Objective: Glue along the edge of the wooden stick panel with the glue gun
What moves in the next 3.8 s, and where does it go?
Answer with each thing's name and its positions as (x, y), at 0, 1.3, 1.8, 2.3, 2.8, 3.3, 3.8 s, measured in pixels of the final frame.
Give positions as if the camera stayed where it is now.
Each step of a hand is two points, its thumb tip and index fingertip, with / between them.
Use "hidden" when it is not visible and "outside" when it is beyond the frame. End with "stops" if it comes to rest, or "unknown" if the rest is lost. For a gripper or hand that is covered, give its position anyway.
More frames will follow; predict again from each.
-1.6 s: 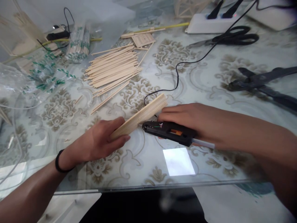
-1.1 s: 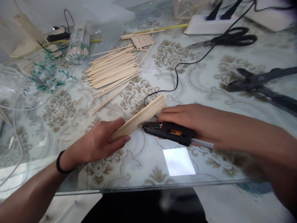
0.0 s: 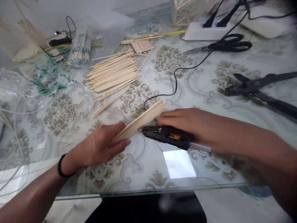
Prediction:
right hand: (164, 136)/(160, 134) (164, 136)/(159, 134) (166, 135)/(160, 134) (167, 136)/(159, 133) (166, 137)/(160, 134) (167, 140)/(159, 134) (166, 142)/(158, 134)

